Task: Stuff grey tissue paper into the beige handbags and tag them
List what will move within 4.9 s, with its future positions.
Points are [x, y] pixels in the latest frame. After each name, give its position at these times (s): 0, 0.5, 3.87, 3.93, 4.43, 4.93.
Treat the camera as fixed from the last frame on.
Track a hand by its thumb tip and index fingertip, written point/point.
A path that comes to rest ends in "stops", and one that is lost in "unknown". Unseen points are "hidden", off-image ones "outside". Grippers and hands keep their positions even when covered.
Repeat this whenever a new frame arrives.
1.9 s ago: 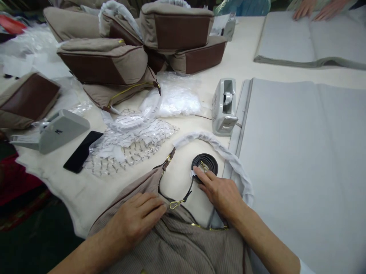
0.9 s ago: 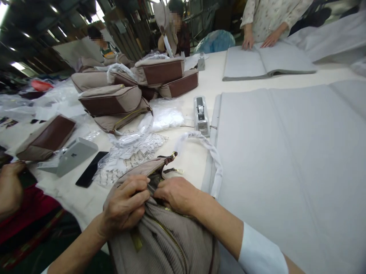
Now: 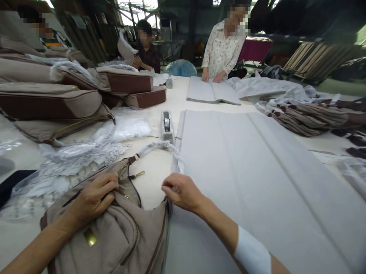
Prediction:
beige corduroy handbag: [112, 227] [170, 197] stops
grey tissue paper sheet: [263, 186] [271, 185] [308, 176] [292, 179] [177, 208] [161, 207]
grey tissue paper sheet: hidden hidden outside outside outside [254, 168]
left hand: [112, 191]/[119, 189] [168, 209]/[171, 193] [252, 183]/[246, 184] [254, 189]/[244, 183] [174, 214]/[171, 197] [162, 210]/[162, 200]
right hand: [160, 193]/[159, 195] [231, 218]/[232, 223] [262, 228]/[241, 201] [265, 206]/[248, 194] [204, 207]/[198, 201] [202, 206]/[192, 204]

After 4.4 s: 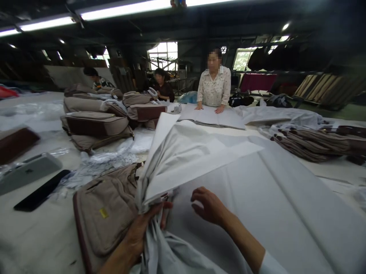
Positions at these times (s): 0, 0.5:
grey tissue paper sheet: [166, 183] [159, 192]
grey tissue paper sheet: [274, 205] [244, 183]
left hand: [167, 204]/[168, 196] [159, 205]/[161, 201]
right hand: [192, 207]/[189, 203] [195, 214]/[186, 211]

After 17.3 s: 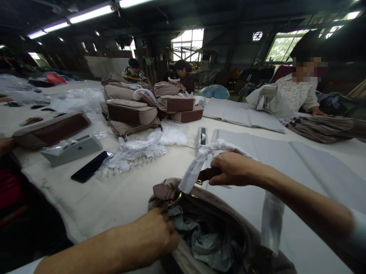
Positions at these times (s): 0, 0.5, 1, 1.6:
beige corduroy handbag: [212, 232] [197, 231] [158, 204] [153, 187]
coiled dark leather strap: [209, 174] [182, 219] [170, 203] [170, 203]
grey tissue paper sheet: [303, 190] [303, 190] [303, 190] [311, 234]
left hand: [168, 246]/[165, 249] [162, 248]/[160, 253] [132, 192]/[139, 196] [182, 269]/[191, 254]
right hand: [211, 183]/[217, 179] [182, 245]/[182, 237] [220, 175]/[215, 177] [273, 249]/[263, 245]

